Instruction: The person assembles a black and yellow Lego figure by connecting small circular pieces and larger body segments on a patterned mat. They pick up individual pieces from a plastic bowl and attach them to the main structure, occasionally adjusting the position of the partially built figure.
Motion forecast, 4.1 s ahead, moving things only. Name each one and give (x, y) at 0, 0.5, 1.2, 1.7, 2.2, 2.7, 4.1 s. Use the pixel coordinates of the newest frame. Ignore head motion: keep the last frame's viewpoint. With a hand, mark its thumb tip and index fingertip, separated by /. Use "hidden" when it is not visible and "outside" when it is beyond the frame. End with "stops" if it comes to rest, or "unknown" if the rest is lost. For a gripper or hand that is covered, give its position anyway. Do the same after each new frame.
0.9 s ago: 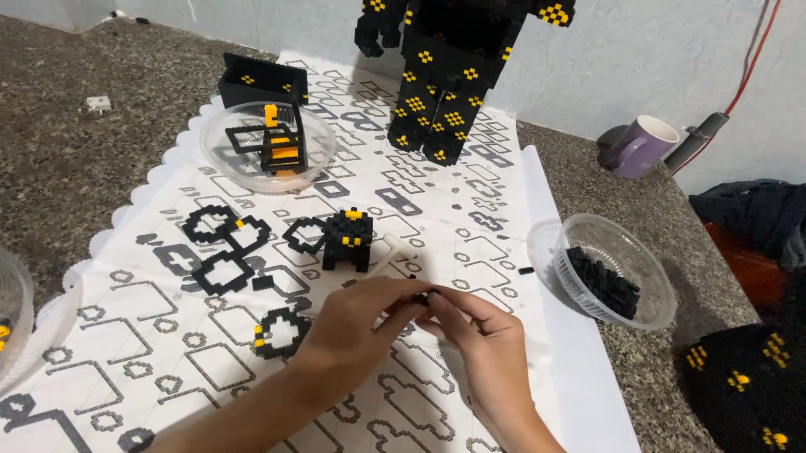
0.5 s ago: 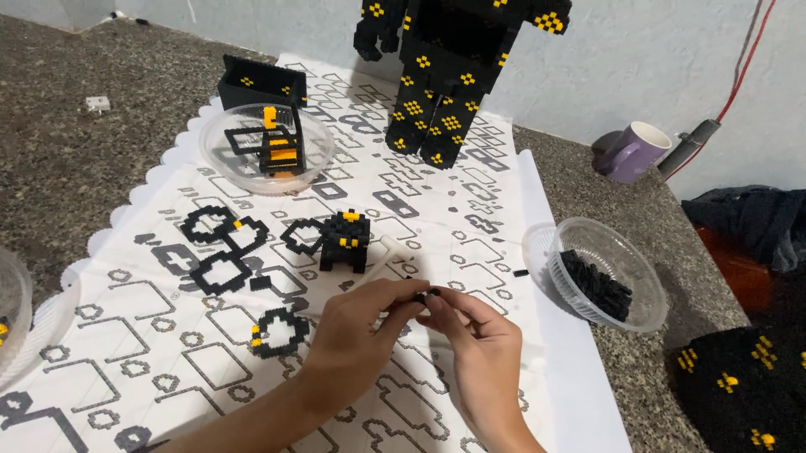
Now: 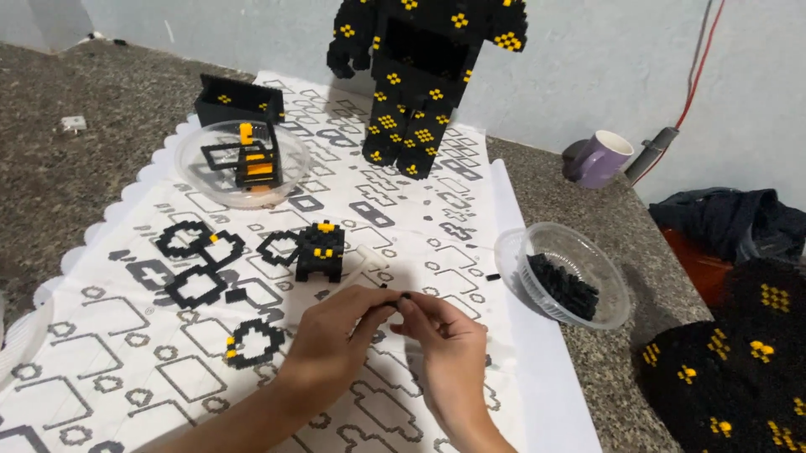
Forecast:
small black and yellow brick assembly: (395, 302) (396, 302) (395, 307) (423, 323) (415, 323) (376, 318) (386, 301)
left hand: (387, 309)/(399, 294) (386, 313)/(396, 297) (383, 322)/(392, 302) (381, 301)/(382, 283) (378, 307)/(379, 297) (375, 300)/(385, 292) (377, 298)/(383, 281)
right hand: (402, 307)/(399, 295) (406, 306)/(397, 303) (395, 316)/(392, 303) (428, 289)/(424, 272) (421, 334)/(410, 305) (378, 333)/(387, 296) (401, 313)/(396, 295)

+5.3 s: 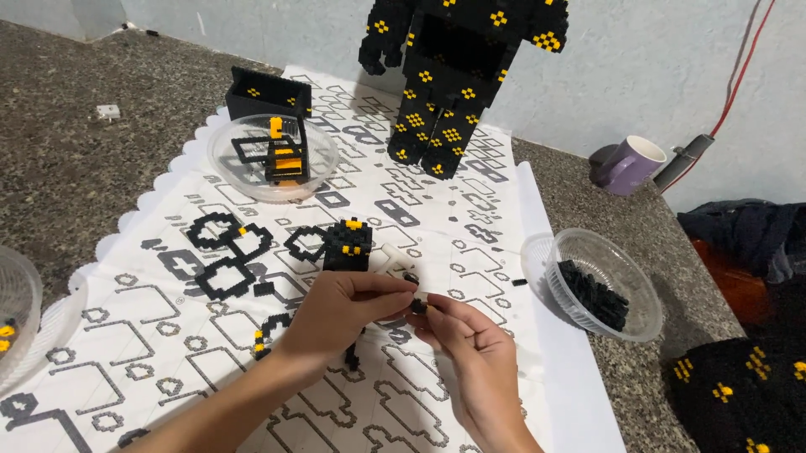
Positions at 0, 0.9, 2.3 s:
small black and yellow brick assembly: (418, 305) (419, 307) (430, 318)
right hand: (433, 317)/(427, 299) (433, 319)/(425, 300) (420, 331)/(433, 300)

